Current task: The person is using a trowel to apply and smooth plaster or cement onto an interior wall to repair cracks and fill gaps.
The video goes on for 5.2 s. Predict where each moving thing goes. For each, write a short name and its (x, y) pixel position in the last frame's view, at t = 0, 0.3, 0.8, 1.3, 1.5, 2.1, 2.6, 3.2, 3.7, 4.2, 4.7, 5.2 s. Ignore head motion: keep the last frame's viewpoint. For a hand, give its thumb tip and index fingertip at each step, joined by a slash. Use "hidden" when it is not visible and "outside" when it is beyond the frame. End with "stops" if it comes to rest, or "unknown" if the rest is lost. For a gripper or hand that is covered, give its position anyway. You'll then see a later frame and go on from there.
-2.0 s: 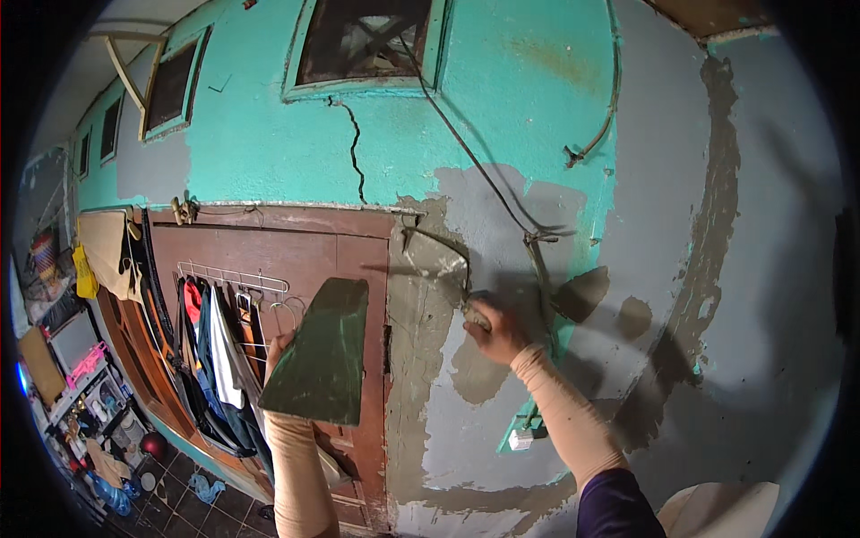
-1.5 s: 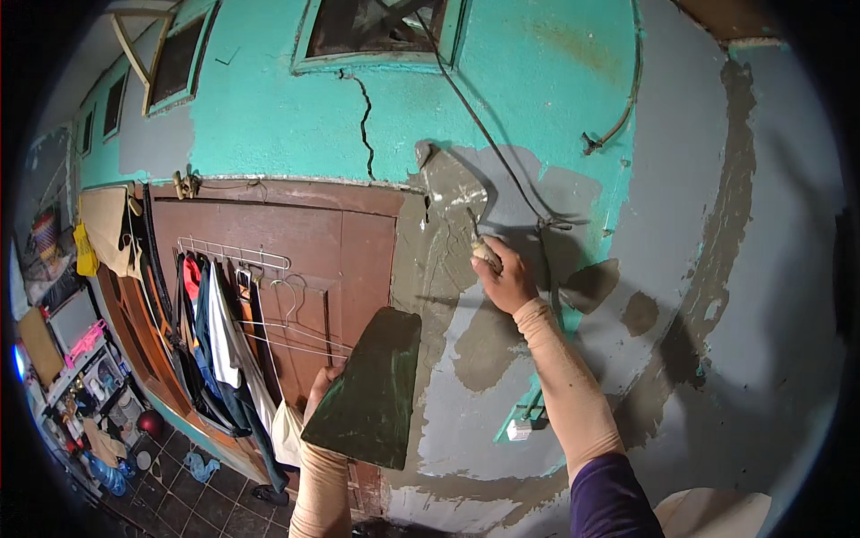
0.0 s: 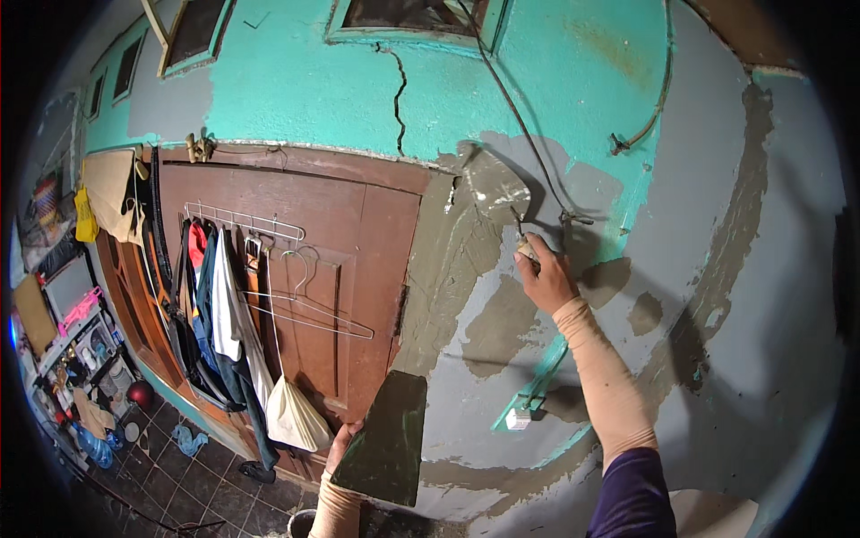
metal trowel with wooden handle: (503, 196) (525, 214) (488, 242) (496, 247) (503, 239) (517, 232) (512, 213) (519, 181) (497, 202) (488, 227) (484, 191) (451, 315)
green mortar-covered board: (388, 444) (387, 447) (396, 452) (409, 452) (410, 451) (417, 454) (425, 460) (420, 456) (410, 452) (395, 458) (399, 460) (387, 470)
left hand: (356, 422)/(374, 420) (353, 431)/(370, 429) (364, 435)/(380, 436) (377, 435)/(392, 435) (380, 435)/(394, 434) (387, 437)/(400, 439) (397, 444)/(411, 446) (390, 441)/(405, 442) (379, 436)/(393, 442) (363, 444)/(380, 447) (370, 449)/(381, 451) (355, 460)/(369, 460)
right hand: (518, 259)/(527, 238) (522, 280)/(531, 264) (508, 305)/(515, 285) (525, 306)/(531, 283) (540, 290)/(543, 269) (566, 278)/(573, 258) (559, 236)/(569, 223) (568, 195)/(573, 182) (536, 262)/(543, 240) (508, 298)/(517, 279) (510, 254)/(517, 231) (472, 367)/(478, 349)

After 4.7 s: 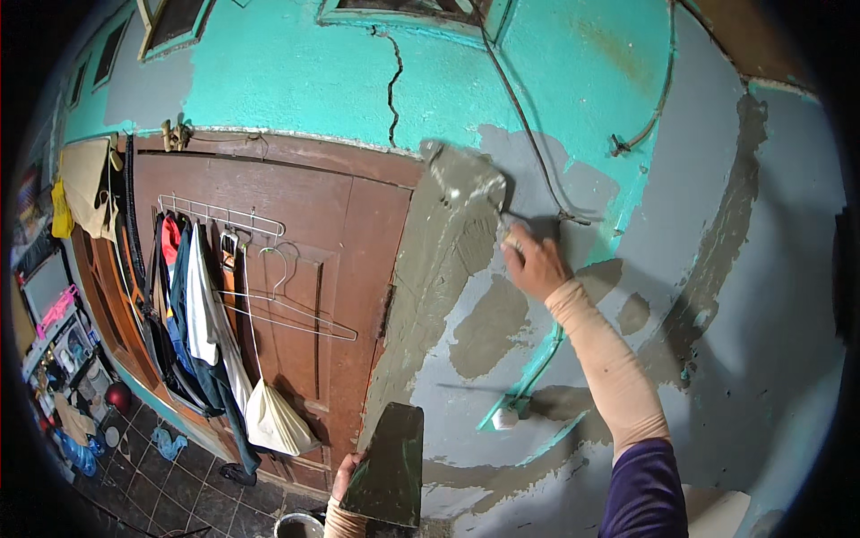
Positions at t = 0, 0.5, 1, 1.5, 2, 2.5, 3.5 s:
metal trowel with wooden handle: (477, 187) (439, 315) (443, 316) (424, 369) (451, 326) (471, 271) (457, 295)
green mortar-covered board: (388, 467) (378, 478) (372, 492) (372, 498) (377, 496) (382, 498) (385, 494)
left hand: (357, 457)/(369, 458) (344, 469)/(358, 469) (337, 486)/(354, 484) (341, 490)/(361, 489) (346, 490)/(364, 489) (351, 489)/(369, 490) (354, 487)/(372, 486)
right hand: (504, 254)/(510, 229) (462, 370)/(468, 350) (471, 374)/(474, 355) (456, 407)/(455, 391) (487, 366)/(484, 345) (512, 316)/(512, 295) (499, 338)/(497, 321)

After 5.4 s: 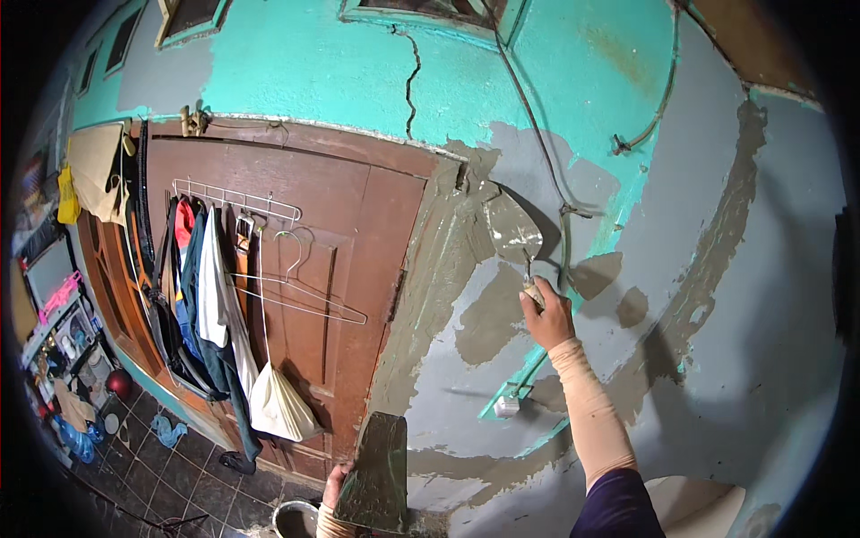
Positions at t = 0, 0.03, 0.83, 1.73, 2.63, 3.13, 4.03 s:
metal trowel with wooden handle: (515, 234) (515, 235) (519, 218) (497, 258) (503, 252) (495, 239) (398, 457)
green mortar-covered board: (376, 475) (375, 475) (379, 473) (382, 474) (394, 481) (387, 481) (367, 476)
right hand: (524, 297)/(534, 279) (524, 299)/(533, 282) (539, 276)/(551, 256) (524, 313)/(530, 292) (522, 318)/(531, 295) (521, 291)/(522, 266) (451, 483)/(438, 477)

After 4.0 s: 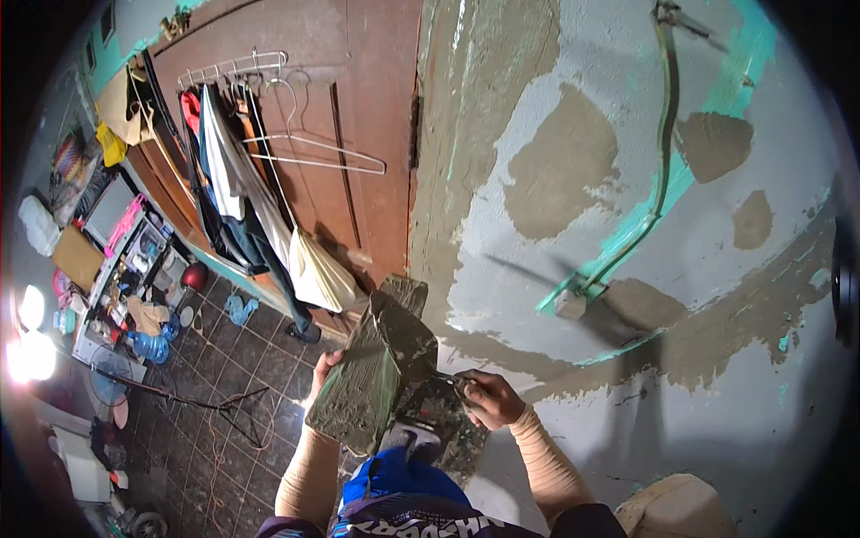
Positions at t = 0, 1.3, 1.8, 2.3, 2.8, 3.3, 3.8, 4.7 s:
metal trowel with wooden handle: (414, 348) (429, 331) (424, 332) (434, 303) (443, 265) (448, 256) (479, 261) (385, 443)
green mortar-covered board: (367, 369) (320, 401) (335, 394) (339, 419) (327, 438) (330, 428) (351, 420) (338, 417)
left hand: (335, 354)/(362, 351) (296, 406)/(310, 392) (312, 398)/(327, 384) (318, 420)/(333, 408) (312, 440)/(320, 433) (318, 435)/(327, 429) (330, 419)/(344, 412) (318, 410)/(332, 409)
right hand: (468, 395)/(457, 383) (438, 364)/(439, 353) (435, 362)/(439, 351) (450, 335)/(453, 317) (462, 301)/(469, 280) (475, 297)/(482, 276) (482, 310)/(494, 298) (421, 463)/(412, 460)

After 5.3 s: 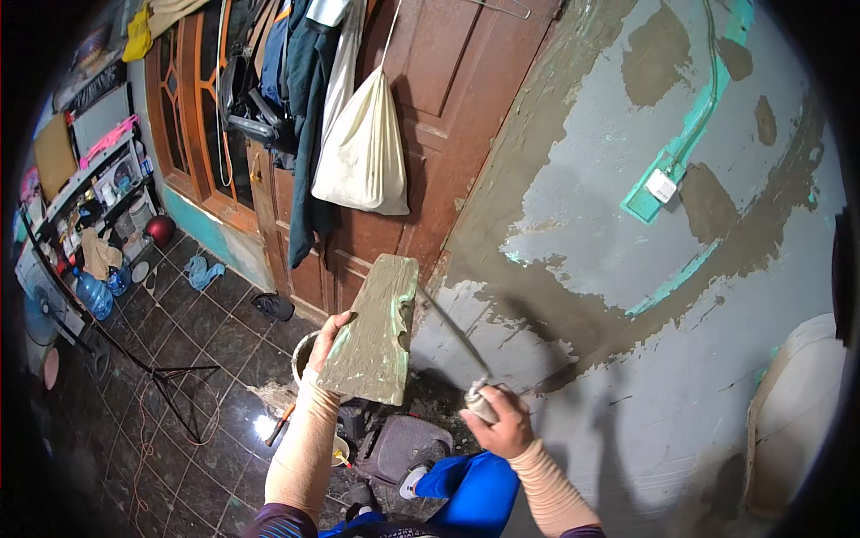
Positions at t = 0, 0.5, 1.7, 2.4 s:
metal trowel with wooden handle: (461, 342) (413, 385) (470, 277) (510, 208)
green mortar-covered board: (376, 331) (362, 329) (321, 373) (347, 357)
left hand: (343, 314)/(370, 319) (331, 314)/(351, 309) (286, 371)/(303, 363) (314, 354)/(333, 344)
right hand: (466, 414)/(479, 392) (443, 428)/(442, 414) (489, 305)/(494, 294) (532, 240)/(534, 230)

